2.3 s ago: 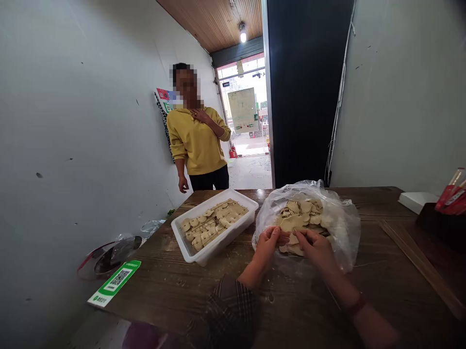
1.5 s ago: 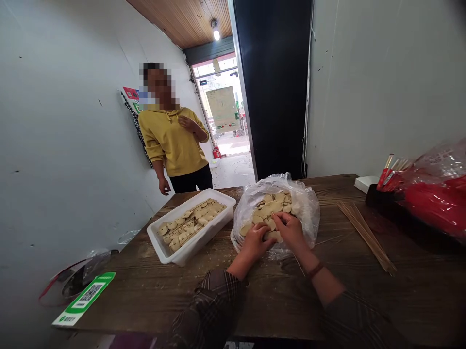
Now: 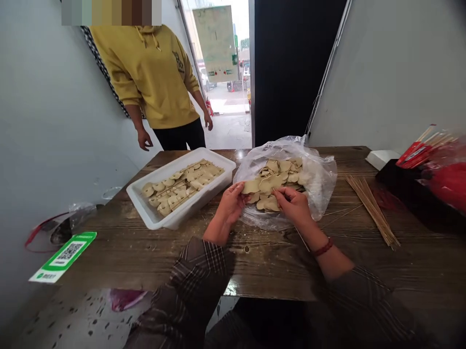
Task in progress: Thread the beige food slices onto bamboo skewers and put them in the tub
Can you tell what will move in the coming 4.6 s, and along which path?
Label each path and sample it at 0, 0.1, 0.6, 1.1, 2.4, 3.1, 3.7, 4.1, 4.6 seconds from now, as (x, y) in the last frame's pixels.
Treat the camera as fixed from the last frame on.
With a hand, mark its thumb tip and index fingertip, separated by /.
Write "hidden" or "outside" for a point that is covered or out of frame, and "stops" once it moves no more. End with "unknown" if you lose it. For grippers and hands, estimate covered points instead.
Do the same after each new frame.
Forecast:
bamboo skewer with beige slices: (271, 186) (268, 190) (256, 200) (259, 199) stops
beige food slice: (250, 186) (253, 187) (242, 180) (243, 181) (245, 182) (247, 184) stops
right hand: (273, 192)/(271, 198) (270, 195)/(268, 201) (261, 207)/(261, 214) (263, 207)/(262, 212) (265, 205)/(262, 211) (264, 204)/(261, 209) (265, 208)/(259, 208) stops

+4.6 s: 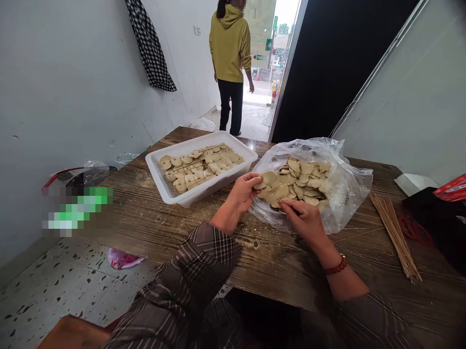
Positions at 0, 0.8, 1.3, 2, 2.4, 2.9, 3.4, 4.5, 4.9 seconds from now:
beige food slice: (267, 180) (269, 181) (269, 181) (270, 181) (274, 179) (275, 182) (275, 181) (268, 179) (277, 181)
left hand: (266, 179)/(260, 178) (268, 180)/(262, 180) (268, 179)/(263, 180) (270, 181)/(264, 182) (272, 178)/(266, 179) (277, 184)/(270, 183) (275, 181)/(270, 180) (273, 178)/(273, 176) (283, 184)/(281, 181)

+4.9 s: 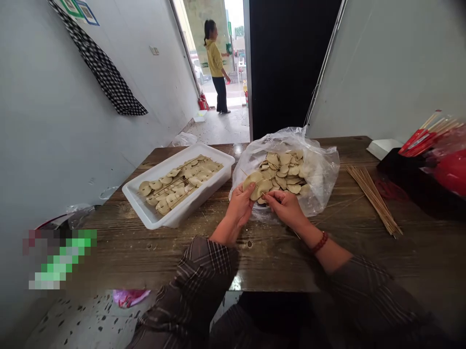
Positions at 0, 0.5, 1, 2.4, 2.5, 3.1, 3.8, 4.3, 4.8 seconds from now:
bamboo skewer with beige slices: (262, 190) (281, 171) (274, 173) (279, 172) (280, 171) (278, 173) (278, 173) (277, 174) (259, 195)
beige food slice: (254, 181) (277, 163) (270, 166) (275, 165) (276, 165) (275, 167) (274, 167) (272, 169) (253, 188)
beige food slice: hidden hidden hidden hidden hidden hidden hidden (249, 184) (233, 173)
left hand: (259, 183)/(260, 180) (263, 189)/(263, 187) (273, 203)/(277, 203) (268, 203)/(269, 198) (264, 204)/(269, 199) (260, 203)/(263, 195) (260, 202)/(264, 199) (252, 186)/(248, 186) (234, 178)/(230, 172)
right hand: (263, 197)/(265, 206) (285, 178)/(281, 182) (277, 182)/(275, 189) (282, 180)/(278, 184) (282, 180)/(279, 185) (281, 180)/(278, 186) (280, 182)/(278, 186) (281, 182)/(278, 186) (266, 204)/(264, 207)

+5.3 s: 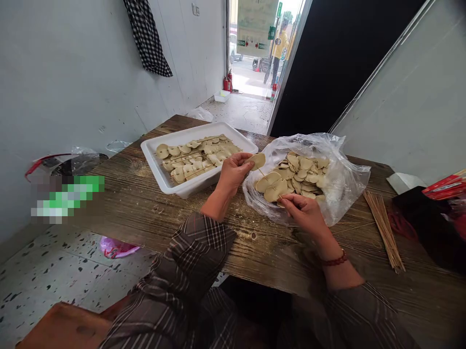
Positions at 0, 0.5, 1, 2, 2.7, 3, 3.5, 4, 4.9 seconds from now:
beige food slice: (256, 162) (257, 165) (260, 166) (261, 168) (261, 167) (261, 168) (265, 170) (268, 169) (262, 168)
left hand: (258, 164)/(255, 159) (261, 164)/(258, 163) (261, 169)/(260, 165) (260, 168)/(256, 167) (259, 167)/(256, 165) (260, 168)/(255, 167) (265, 166)/(260, 168) (268, 171)/(261, 169) (266, 163)/(268, 164)

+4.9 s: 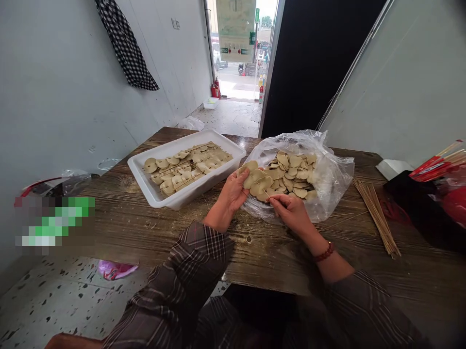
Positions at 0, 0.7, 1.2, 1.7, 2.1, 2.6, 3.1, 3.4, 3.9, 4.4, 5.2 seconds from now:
bamboo skewer with beige slices: (264, 190) (268, 190) (300, 171) (300, 170) (297, 171) (295, 171) (289, 175) (273, 189) (269, 193) stops
beige food slice: (250, 172) (261, 177) (297, 158) (296, 158) (294, 159) (291, 159) (284, 164) hidden hidden hidden hidden
beige food slice: hidden hidden hidden hidden hidden hidden (259, 181) (247, 169) (241, 165) (241, 165) (244, 167)
left hand: (252, 166)/(256, 167) (265, 173)/(267, 174) (270, 181)/(268, 179) (266, 195)/(269, 198) (264, 195)/(268, 198) (264, 195)/(267, 199) (259, 178)/(255, 180) (247, 170)/(242, 167) (241, 166)/(238, 163) (240, 169)/(239, 163) (246, 169)/(243, 165)
right hand: (269, 199)/(265, 204) (272, 196)/(271, 205) (303, 177)/(298, 183) (301, 177)/(296, 182) (299, 178)/(294, 183) (298, 179)/(294, 185) (293, 183)/(289, 188) (280, 196)/(279, 204) (276, 201)/(275, 208) stops

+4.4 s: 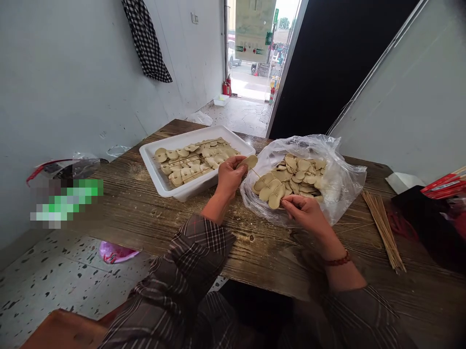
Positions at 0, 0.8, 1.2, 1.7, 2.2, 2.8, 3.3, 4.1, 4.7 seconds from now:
bamboo skewer with beige slices: (275, 193) (276, 192) (276, 191) (274, 192) (274, 191) (275, 190) (274, 191) (273, 181) (275, 185)
beige food slice: (250, 163) (253, 165) (251, 164) (252, 165) (253, 165) (259, 170) (261, 170) (261, 158) (262, 162)
left hand: (249, 167)/(248, 160) (255, 168)/(252, 163) (251, 165)/(248, 161) (250, 164)/(246, 163) (252, 167)/(250, 164) (259, 169)/(256, 162) (267, 171)/(267, 169) (275, 179)/(274, 175) (261, 170)/(265, 169)
right hand: (282, 202)/(280, 210) (282, 201)/(280, 209) (282, 202)/(280, 209) (282, 202)/(278, 207) (282, 201)/(279, 208) (282, 200)/(278, 206) (280, 199)/(276, 206) (279, 194)/(273, 198) (283, 200)/(278, 201)

